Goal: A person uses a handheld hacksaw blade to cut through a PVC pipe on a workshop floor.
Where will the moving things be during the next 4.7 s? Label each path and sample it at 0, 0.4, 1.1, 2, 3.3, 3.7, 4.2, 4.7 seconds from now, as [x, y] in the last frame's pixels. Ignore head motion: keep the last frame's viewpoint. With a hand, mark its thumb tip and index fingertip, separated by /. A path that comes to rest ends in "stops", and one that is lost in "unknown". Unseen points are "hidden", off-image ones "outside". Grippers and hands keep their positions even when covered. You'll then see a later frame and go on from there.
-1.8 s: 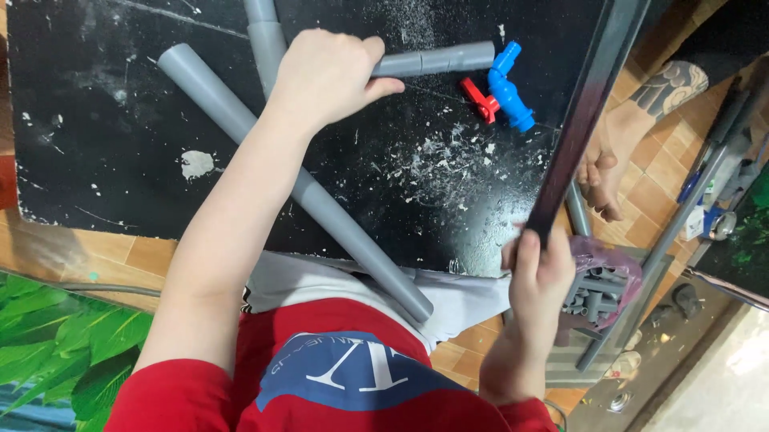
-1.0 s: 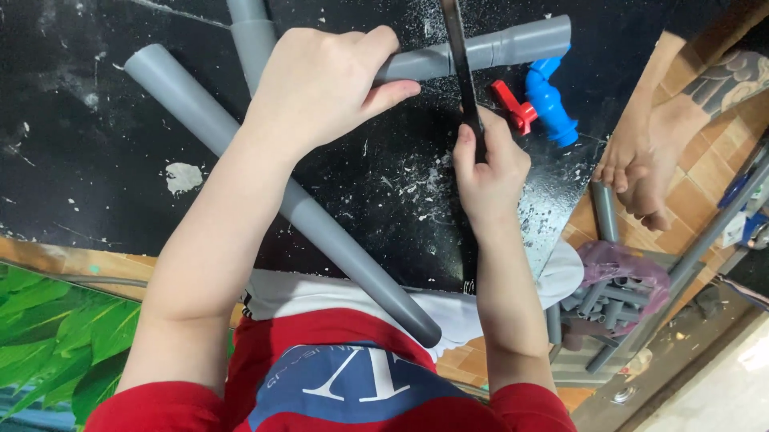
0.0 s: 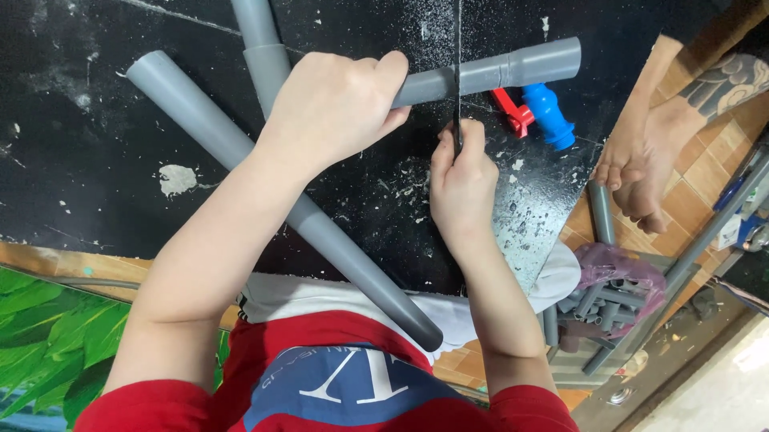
grey T-shaped PVC pipe assembly: [421, 86] [420, 90] [415, 82] [415, 98] [417, 83] [430, 113] [421, 108] [422, 97]
hacksaw with black handle: [457, 78] [455, 77] [453, 77] [442, 87] [450, 93] [465, 93] [452, 92] [455, 90]
left hand: [395, 95]/[380, 73] [406, 101]/[377, 84] [410, 89]/[374, 71] [426, 121]/[378, 99] [422, 96]/[367, 85] [432, 126]/[386, 109] [420, 117]/[375, 100] [428, 109]/[376, 92]
right hand: [448, 140]/[453, 127] [446, 141]/[449, 132] [445, 142]/[448, 134] [442, 162]/[450, 124] [441, 151]/[513, 83] [454, 158]/[530, 87] [446, 158]/[518, 86] [453, 160]/[513, 86]

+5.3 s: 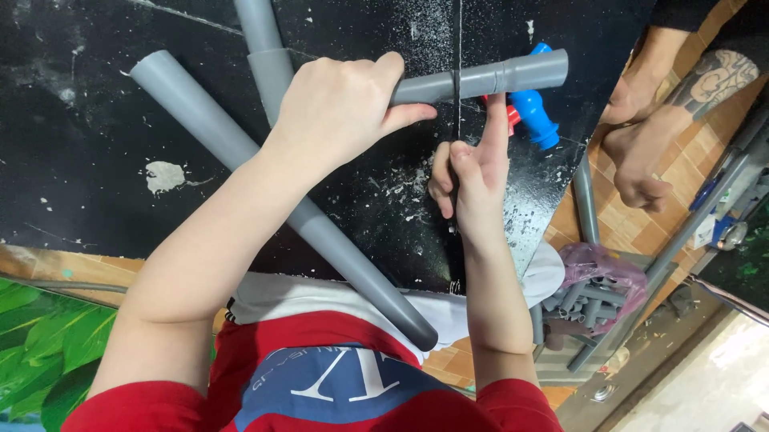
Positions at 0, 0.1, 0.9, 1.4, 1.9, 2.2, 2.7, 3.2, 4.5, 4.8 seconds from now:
grey T-shaped PVC pipe assembly: [421, 89] [420, 87] [420, 95] [427, 100] [426, 96] [422, 104] [425, 106] stops
hacksaw with black handle: [458, 86] [457, 87] [454, 92] [464, 92] [462, 91] [457, 92] [461, 92] [459, 96] [461, 97] [484, 100]
left hand: [430, 107]/[378, 82] [428, 106]/[377, 83] [420, 110]/[380, 92] [401, 113]/[395, 92] [408, 112]/[393, 90] [392, 109]/[388, 94] [411, 120]/[387, 99] [417, 122]/[382, 108] [412, 119]/[399, 94] [411, 124]/[399, 99]
right hand: [456, 147]/[502, 80] [456, 140]/[498, 79] [452, 146]/[496, 80] [463, 153]/[492, 80] [462, 151]/[488, 80] [460, 152]/[483, 81] [467, 141]/[482, 77] [472, 151]/[480, 84] [465, 152]/[495, 78] [494, 149]/[478, 88]

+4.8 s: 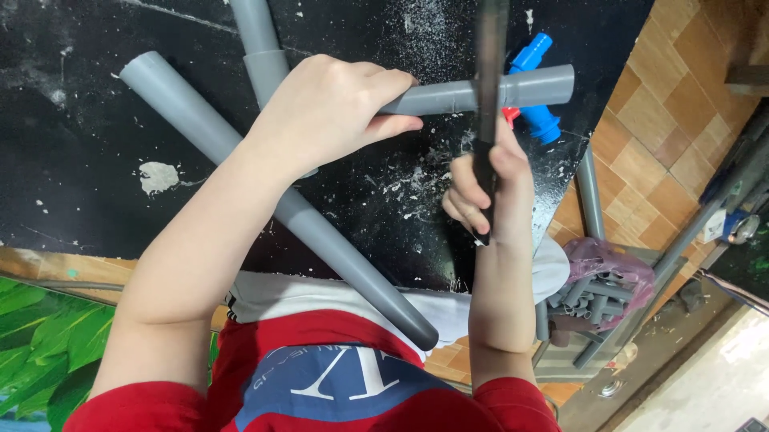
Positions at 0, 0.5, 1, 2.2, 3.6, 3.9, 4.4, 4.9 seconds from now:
hacksaw with black handle: [488, 91] [466, 92] [463, 91] [454, 90] [456, 93] [458, 92] stops
left hand: [411, 118]/[398, 91] [405, 116]/[391, 93] [416, 112]/[394, 93] [392, 118]/[392, 91] [416, 120]/[373, 105] [416, 119]/[373, 108] [407, 120]/[375, 104] [417, 125]/[371, 117]
right hand: [497, 143]/[481, 79] [476, 143]/[481, 70] [468, 144]/[489, 70] [459, 133]/[473, 74] [468, 155]/[478, 74] [468, 150]/[480, 75] [463, 135]/[472, 76] [474, 147]/[465, 82]

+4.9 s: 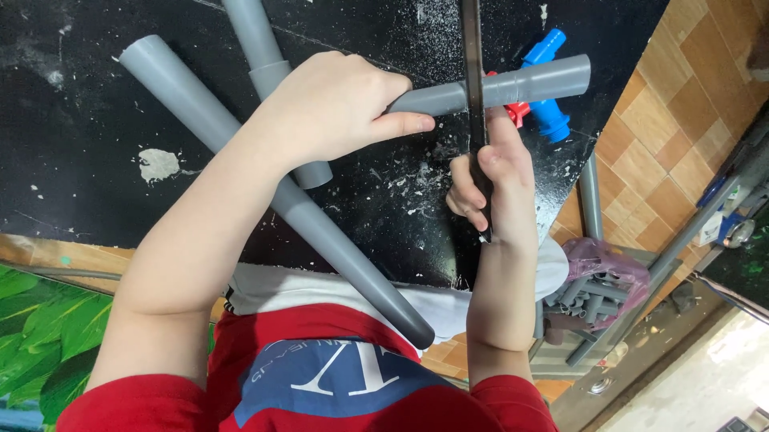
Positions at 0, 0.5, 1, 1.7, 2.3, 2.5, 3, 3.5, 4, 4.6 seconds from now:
hacksaw with black handle: [475, 90] [459, 89] [482, 89] [464, 90] [482, 92] [467, 94] [464, 92] [466, 88] [501, 96] [477, 93]
left hand: [427, 122]/[379, 112] [420, 121]/[379, 107] [416, 113]/[384, 97] [415, 119]/[381, 101] [423, 125]/[384, 112] [423, 127]/[383, 112] [422, 129]/[380, 113] [408, 113]/[385, 102] [434, 116]/[394, 98] [430, 114]/[391, 104]
right hand: [486, 146]/[477, 78] [462, 152]/[489, 76] [495, 132]/[470, 79] [470, 143]/[473, 85] [505, 142]/[468, 86] [488, 145]/[467, 85] [475, 153]/[474, 89] [467, 133]/[469, 87] [514, 133]/[482, 81] [486, 139]/[483, 90]

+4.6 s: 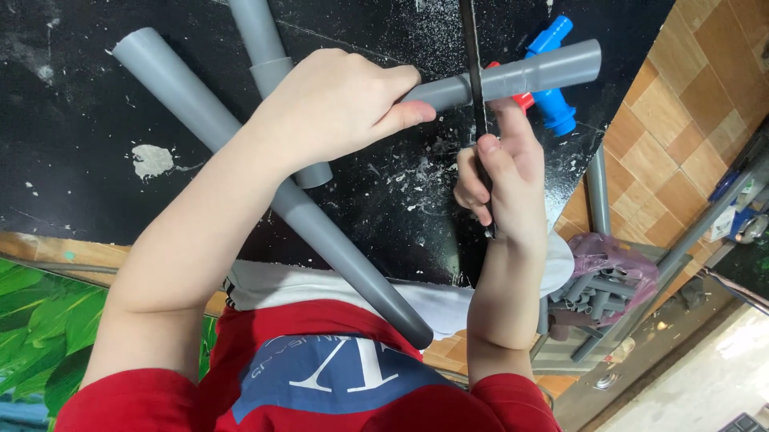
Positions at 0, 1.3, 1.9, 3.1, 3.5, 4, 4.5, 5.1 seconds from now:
hacksaw with black handle: [476, 86] [482, 82] [498, 87] [475, 80] [475, 82] [489, 87] [477, 87] [464, 89]
left hand: [427, 108]/[388, 99] [416, 113]/[405, 90] [409, 111]/[404, 86] [420, 106]/[403, 81] [421, 106]/[401, 89] [422, 104]/[400, 88] [417, 105]/[390, 103] [415, 104]/[394, 122]
right hand: [485, 135]/[483, 83] [488, 130]/[491, 70] [514, 132]/[486, 67] [474, 133]/[488, 76] [479, 141]/[490, 85] [500, 143]/[487, 83] [484, 156]/[492, 99] [478, 165]/[492, 106]

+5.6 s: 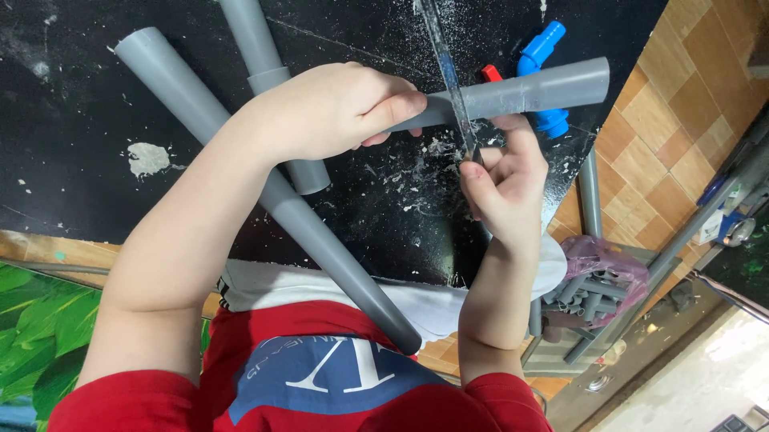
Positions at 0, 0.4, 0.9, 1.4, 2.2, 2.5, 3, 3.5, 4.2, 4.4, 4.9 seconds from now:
grey T-shaped PVC pipe assembly: [437, 108] [439, 106] [439, 114] [439, 106] [439, 95] [433, 87] [436, 92] [434, 93] [441, 95] [440, 94] [419, 46]
hacksaw with black handle: [454, 94] [457, 91] [464, 90] [465, 89] [475, 87] [491, 74] [483, 66] [466, 76] [492, 76] [506, 66] [501, 64]
left hand: [417, 105]/[407, 128] [423, 118]/[400, 116] [419, 134]/[411, 99] [405, 109]/[407, 84] [428, 117]/[404, 91] [428, 107]/[399, 84] [421, 111]/[390, 89] [418, 114]/[396, 88] [426, 115]/[398, 88] [428, 114]/[398, 87] [410, 72]/[378, 56]
right hand: [468, 165]/[492, 110] [465, 157]/[493, 100] [464, 157]/[501, 86] [461, 151]/[501, 84] [478, 154]/[482, 104] [467, 152]/[462, 135] [462, 133]/[453, 152] [445, 165]/[450, 172] [480, 141]/[471, 125] [500, 124]/[474, 122] [506, 124]/[481, 124]

